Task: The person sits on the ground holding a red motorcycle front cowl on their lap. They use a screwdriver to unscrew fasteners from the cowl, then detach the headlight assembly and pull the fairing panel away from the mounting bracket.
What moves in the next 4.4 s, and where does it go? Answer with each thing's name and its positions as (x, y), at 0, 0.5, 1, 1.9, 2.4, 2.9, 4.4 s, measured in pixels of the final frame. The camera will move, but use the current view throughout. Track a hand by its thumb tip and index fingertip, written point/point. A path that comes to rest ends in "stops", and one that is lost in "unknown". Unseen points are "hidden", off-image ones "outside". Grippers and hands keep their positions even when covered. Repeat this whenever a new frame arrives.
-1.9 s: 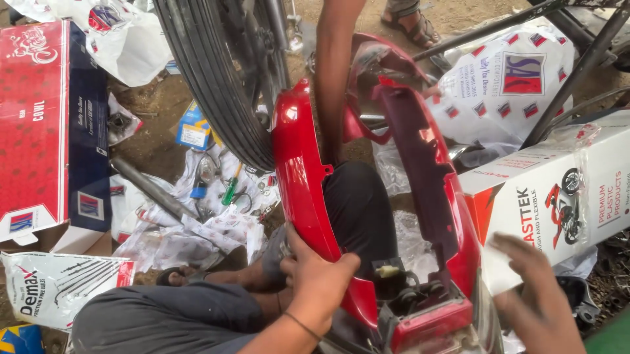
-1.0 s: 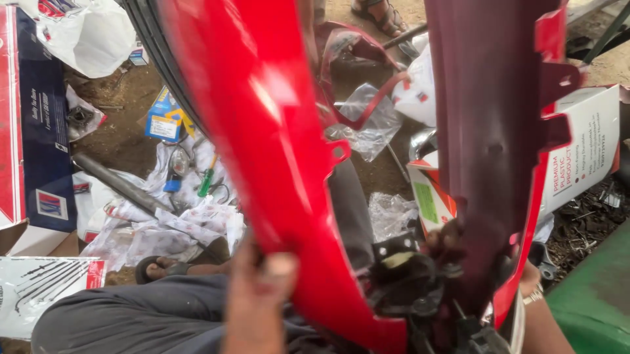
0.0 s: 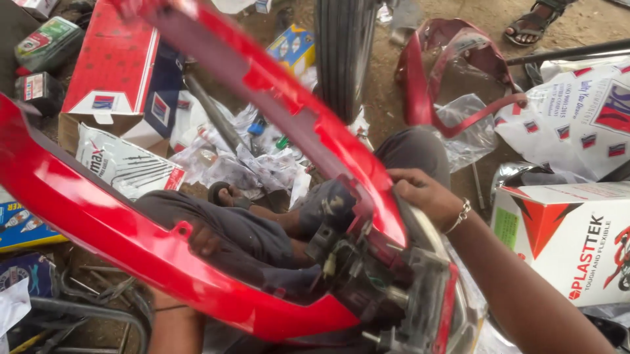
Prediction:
red motorcycle cowl with light assembly: (315, 231) (321, 233) (329, 249) (351, 245) (346, 246) (339, 243) (321, 223)
left hand: (134, 237)/(171, 225) (173, 263)/(175, 275) (171, 322)/(170, 336) (172, 333)/(173, 346) unknown
right hand: (401, 186)/(371, 187) (406, 234)/(401, 201) (381, 225)/(373, 200) (392, 210)/(377, 201) (378, 200)/(368, 197) (384, 206)/(366, 194) (404, 277)/(424, 223)

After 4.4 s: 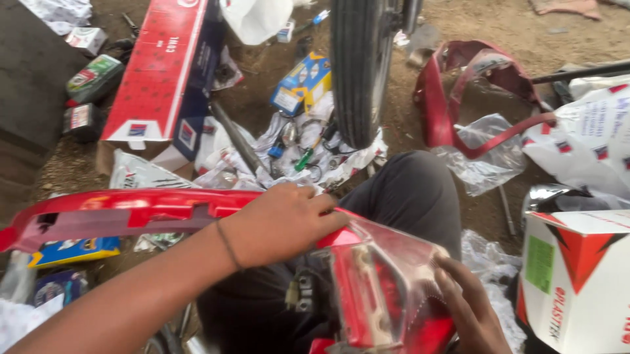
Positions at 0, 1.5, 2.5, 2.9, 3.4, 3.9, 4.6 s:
red motorcycle cowl with light assembly: (330, 265) (307, 251) (304, 233) (299, 240) (280, 254) (238, 289) (258, 277)
left hand: (320, 233)/(337, 218) (343, 330)/(342, 291) (353, 300)/(359, 273) (342, 304)/(334, 287) (316, 334)/(312, 316) outside unknown
right hand: (417, 328)/(441, 274) (358, 346)/(373, 299) (360, 315)/(359, 272) (342, 318)/(349, 275) (330, 316)/(337, 238) (314, 351)/(307, 242) (353, 263)/(350, 278)

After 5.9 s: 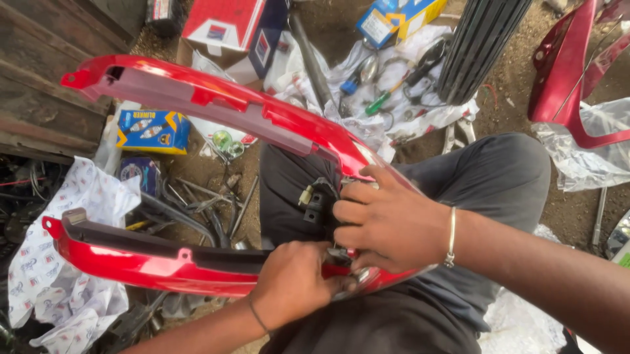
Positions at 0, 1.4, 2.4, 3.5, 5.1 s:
red motorcycle cowl with light assembly: (295, 202) (295, 199) (299, 197) (294, 198) (302, 176)
left hand: (353, 289)/(332, 268) (340, 282)/(333, 267) (344, 280)/(331, 266) (313, 277)/(314, 263) unknown
right hand: (361, 276)/(353, 246) (360, 271)/(351, 244) (363, 267)/(353, 241) (358, 265)/(352, 240) (432, 244)/(419, 213)

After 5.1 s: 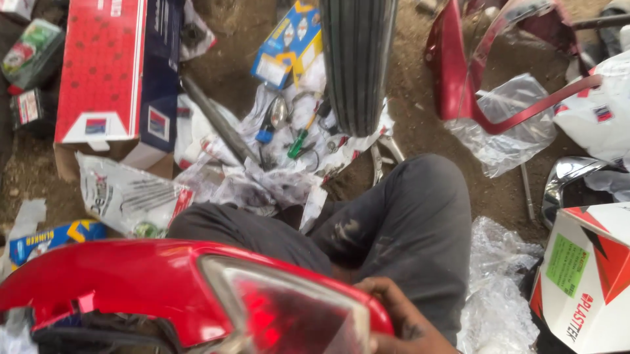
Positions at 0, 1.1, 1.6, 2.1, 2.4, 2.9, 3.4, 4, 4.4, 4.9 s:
red motorcycle cowl with light assembly: (217, 300) (174, 330) outside (276, 290) (268, 280) (259, 319) (270, 343) (290, 311) (328, 312) (316, 338)
right hand: (375, 332)/(361, 284) outside/(325, 328) outside/(334, 349) (411, 326)/(382, 271) (420, 301)/(377, 275) (400, 260)/(356, 284) outside/(409, 279) outside/(436, 229) outside outside/(367, 345)

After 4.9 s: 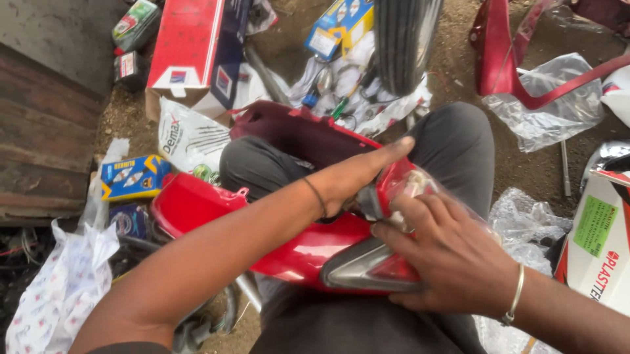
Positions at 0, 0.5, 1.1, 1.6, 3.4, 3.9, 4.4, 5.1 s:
red motorcycle cowl with light assembly: (335, 221) (331, 208) (308, 207) (310, 204) (328, 227) (307, 213) (294, 222) (320, 211)
left hand: (407, 140)/(419, 179) (393, 145)/(397, 170) (316, 293)/(312, 239) (326, 295)/(306, 247) unknown
right hand: (401, 300)/(377, 228) (351, 293)/(338, 249) (347, 297)/(341, 272) (354, 290)/(345, 270) (426, 272)/(415, 281) (375, 276)/(368, 268) (311, 287)/(317, 286) (443, 200)/(434, 182)

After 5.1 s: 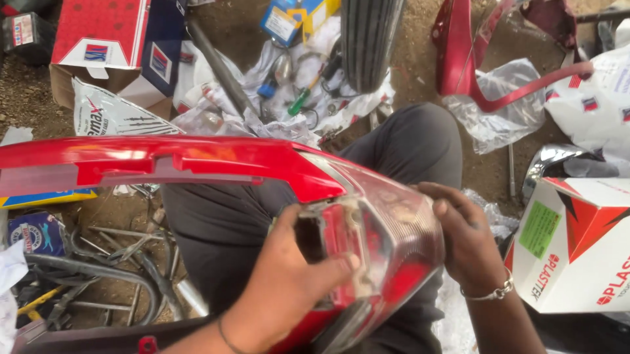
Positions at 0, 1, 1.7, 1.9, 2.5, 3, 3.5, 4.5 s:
red motorcycle cowl with light assembly: (305, 231) (311, 205) (265, 232) (246, 225) (304, 176) (319, 195) (299, 208) (291, 217)
left hand: (352, 260)/(328, 206) (275, 239)/(282, 198) (165, 282)/(178, 225) (126, 241)/(144, 213) (319, 35)/(346, 91) (381, 176)/(376, 163) (380, 217)/(377, 187) (327, 157)/(324, 156)
right hand: (433, 212)/(418, 191) (474, 237)/(419, 199) (386, 238)/(349, 234) (368, 213)/(337, 215) (454, 227)/(406, 171) (456, 211)/(440, 184) (403, 232)/(444, 163) (385, 291)/(388, 228)

